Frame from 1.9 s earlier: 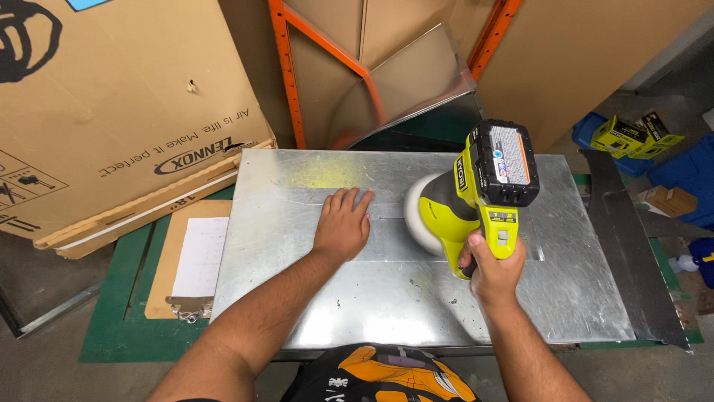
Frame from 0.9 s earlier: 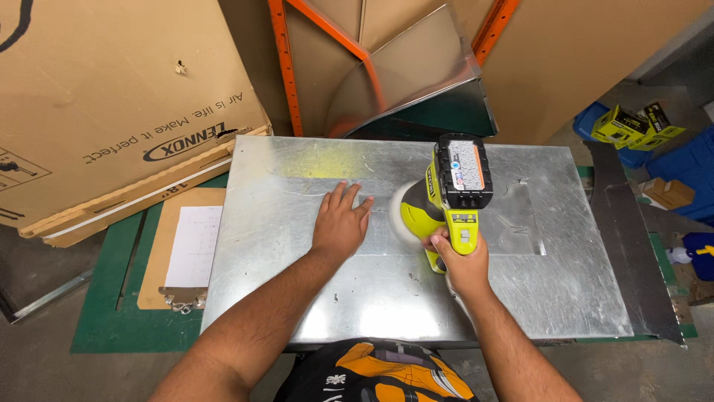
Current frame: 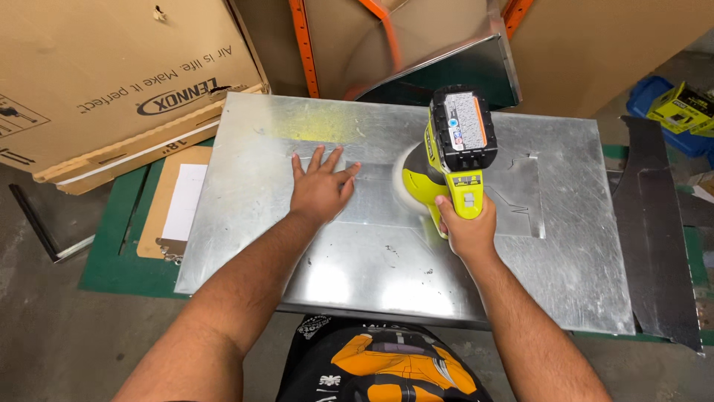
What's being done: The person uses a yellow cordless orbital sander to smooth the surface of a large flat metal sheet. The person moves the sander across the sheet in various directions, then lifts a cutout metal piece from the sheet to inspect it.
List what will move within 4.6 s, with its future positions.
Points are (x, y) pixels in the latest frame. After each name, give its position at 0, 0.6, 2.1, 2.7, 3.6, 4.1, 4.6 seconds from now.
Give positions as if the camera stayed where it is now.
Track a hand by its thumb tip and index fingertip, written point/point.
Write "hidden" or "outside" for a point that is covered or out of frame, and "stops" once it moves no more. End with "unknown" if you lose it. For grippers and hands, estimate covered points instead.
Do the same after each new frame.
yellow cordless orbital sander: (450, 162) (431, 190) (406, 158) (416, 189) (406, 164) (410, 194) (402, 170)
left hand: (352, 183)/(359, 171) (348, 185)/(358, 171) (336, 183)/(352, 172) stops
right hand: (438, 198)/(449, 203) (426, 234)/(438, 240) (399, 200)/(411, 204) (416, 236)/(429, 237) (401, 207)/(413, 208) (409, 244)/(421, 248) (401, 213)/(413, 219)

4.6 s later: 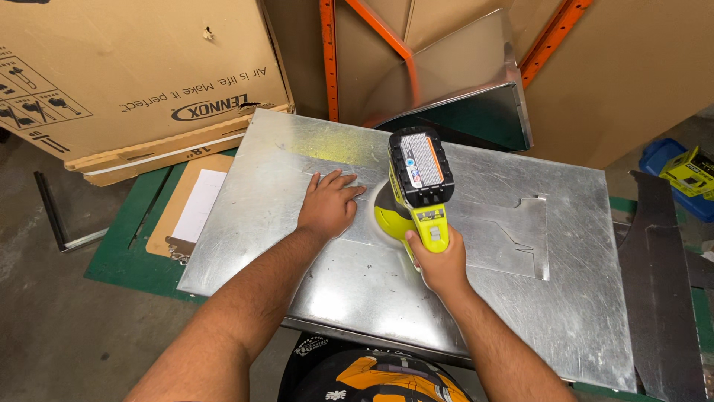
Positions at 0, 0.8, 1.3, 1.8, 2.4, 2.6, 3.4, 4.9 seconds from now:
yellow cordless orbital sander: (414, 193) (432, 217) (415, 192) (437, 194) (427, 208) (422, 197) (444, 212) (423, 209)
right hand: (408, 234)/(419, 242) (426, 262)/(437, 266) (406, 233)/(418, 241) (424, 235)/(435, 242) (418, 252)/(428, 257) (411, 237)/(422, 244) (431, 252)/(442, 261) (411, 254)/(424, 258)

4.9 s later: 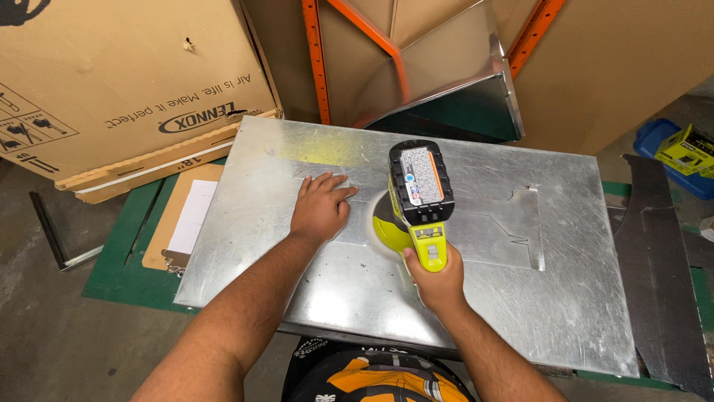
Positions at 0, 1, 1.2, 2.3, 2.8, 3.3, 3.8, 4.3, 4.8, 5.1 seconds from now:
yellow cordless orbital sander: (415, 207) (442, 204) (431, 208) (453, 199) (429, 201) (422, 181) (446, 206) (420, 194) (435, 186) (447, 206)
right hand: (405, 252)/(419, 256) (430, 244)/(441, 250) (422, 252)/(434, 258) (437, 238)/(448, 246) (415, 243)/(427, 250) (411, 221)/(423, 228) (432, 248)/(443, 256) (409, 236)/(423, 242) (420, 226)/(433, 234) (433, 247)/(444, 253)

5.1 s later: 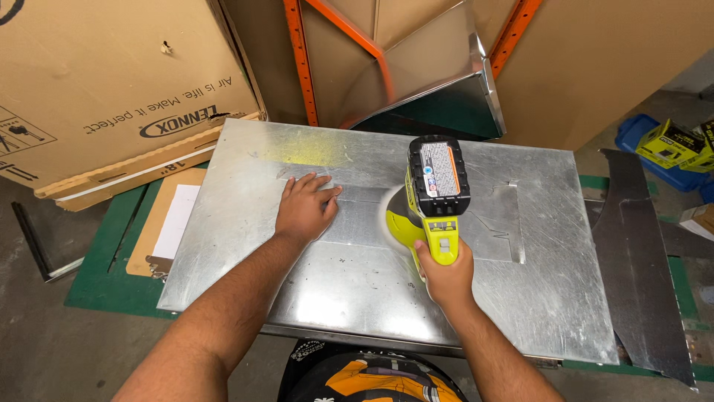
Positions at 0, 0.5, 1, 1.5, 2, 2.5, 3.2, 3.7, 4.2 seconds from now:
yellow cordless orbital sander: (428, 202) (409, 194) (429, 184) (447, 206) (416, 191) (441, 187) (438, 203) (408, 185) (433, 200)
right hand: (416, 243)/(427, 249) (396, 235)/(409, 243) (415, 223)/(427, 231) (437, 247)/(447, 253) (407, 235)/(421, 240) (431, 228)/(441, 234) (431, 246)/(441, 248) (402, 227)/(415, 230) (426, 244)/(437, 248)

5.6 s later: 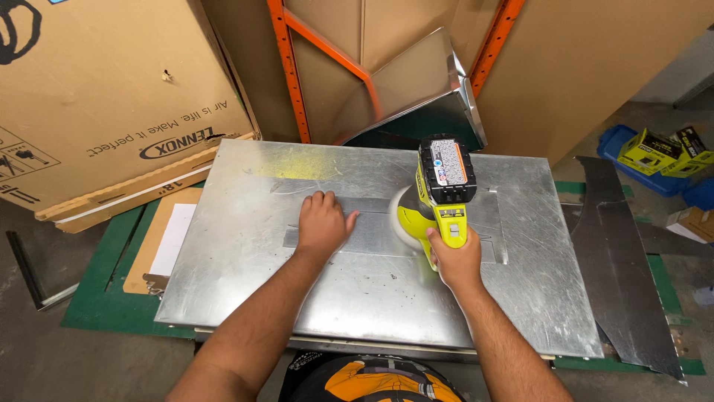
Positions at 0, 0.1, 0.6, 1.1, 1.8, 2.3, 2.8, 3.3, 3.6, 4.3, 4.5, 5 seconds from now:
yellow cordless orbital sander: (437, 194) (440, 195) (434, 210) (423, 198) (449, 217) (430, 205) (447, 193) (461, 222) (441, 214) (461, 198) (473, 213) (449, 211)
left hand: (356, 214)/(334, 211) (355, 217)/(333, 208) (366, 220)/(362, 190) (366, 221)/(374, 201) (364, 222)/(372, 203) unknown
right hand: (428, 229)/(436, 233) (431, 229)/(439, 234) (428, 248)/(436, 251) (414, 234)/(423, 239) (438, 252)/(448, 257) (421, 242)/(431, 249) (434, 223)/(443, 232) (450, 258)/(460, 266) (433, 247)/(441, 255) (451, 230)/(458, 239) (459, 247)/(468, 257) (438, 246)/(448, 255)

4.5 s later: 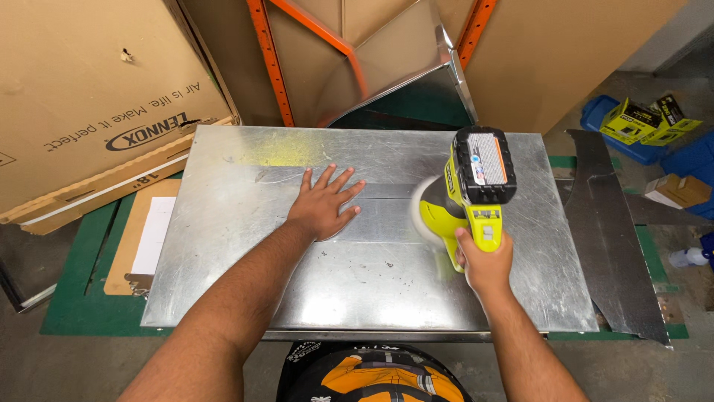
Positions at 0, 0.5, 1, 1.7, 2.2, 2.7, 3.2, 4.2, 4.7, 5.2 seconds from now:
yellow cordless orbital sander: (469, 192) (445, 190) (469, 175) (472, 206) (460, 177) (506, 198) (495, 210) (527, 194) (524, 203) (549, 176)
right hand: (456, 228)/(464, 237) (434, 227)/(444, 236) (457, 206)/(464, 215) (459, 240)/(467, 248) (449, 209)/(457, 219) (489, 231)/(497, 240) (480, 244)/(489, 250) (517, 230)/(525, 239) (518, 237)/(525, 249) (542, 214)/(549, 227)

